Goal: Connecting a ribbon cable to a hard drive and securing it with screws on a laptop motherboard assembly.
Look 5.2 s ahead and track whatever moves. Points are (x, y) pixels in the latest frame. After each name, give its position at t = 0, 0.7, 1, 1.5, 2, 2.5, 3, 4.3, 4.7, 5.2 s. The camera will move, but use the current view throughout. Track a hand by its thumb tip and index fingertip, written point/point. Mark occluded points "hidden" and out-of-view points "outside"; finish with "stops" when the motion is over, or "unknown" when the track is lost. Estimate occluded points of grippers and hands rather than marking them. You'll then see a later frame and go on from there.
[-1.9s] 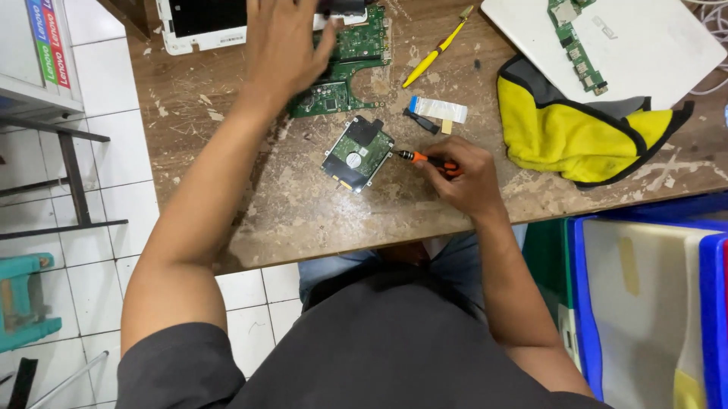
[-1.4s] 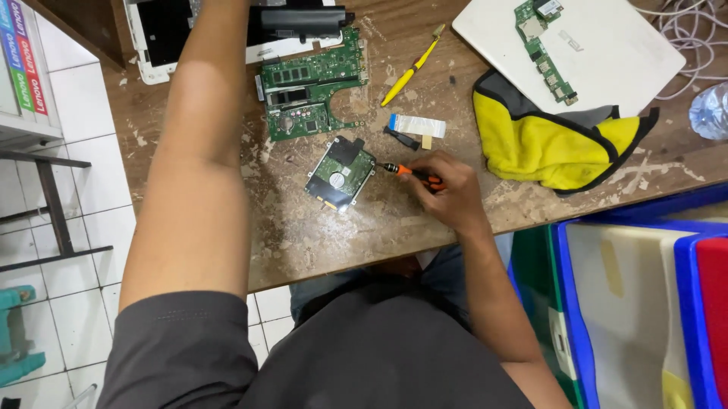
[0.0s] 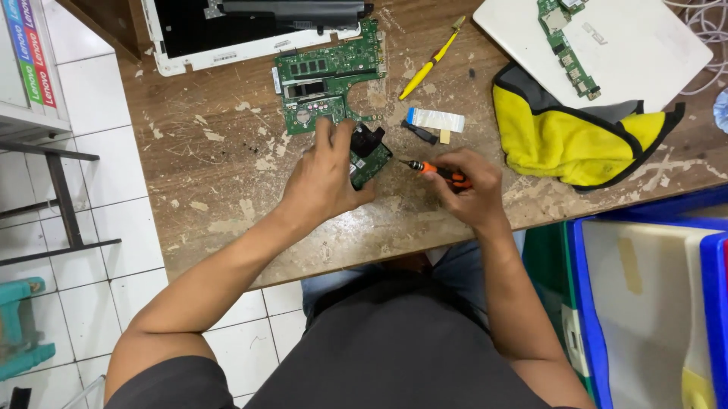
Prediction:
hard drive with green circuit board: (364, 157) (349, 129) (349, 126) (343, 115) stops
orange and black screwdriver: (436, 170) (419, 176) (411, 175) (408, 167) (405, 170) (399, 173) stops
left hand: (369, 187)/(351, 126) (361, 140)/(341, 84) (358, 135)/(346, 104) (343, 122)/(331, 95) (352, 137)/(332, 98) (358, 149)/(334, 97) (366, 151)/(339, 97) (366, 147)/(338, 99) (365, 144)/(336, 98) (364, 141)/(336, 99)
right hand: (424, 171)/(432, 160) (414, 176)/(413, 162) (406, 172)/(403, 160) (397, 171)/(398, 154) (399, 173)/(396, 157) (396, 174)/(386, 162) (397, 174)/(383, 164) (397, 179)/(381, 171) (393, 181)/(383, 164) (386, 174)/(396, 167)

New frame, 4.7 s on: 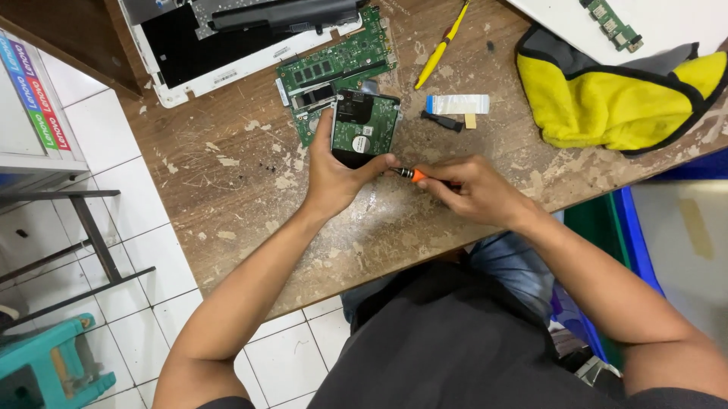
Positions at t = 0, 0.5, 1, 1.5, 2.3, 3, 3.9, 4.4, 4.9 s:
left hand: (386, 151)/(348, 108) (385, 148)/(349, 108) (385, 151)/(352, 111) (386, 152)/(348, 113) (389, 157)/(348, 117) stops
right hand: (420, 184)/(407, 167) (412, 177)/(420, 167) (418, 172)/(432, 168) (416, 172)/(426, 166) (415, 172)/(426, 169) (416, 176)/(432, 170) (416, 170)/(426, 171) stops

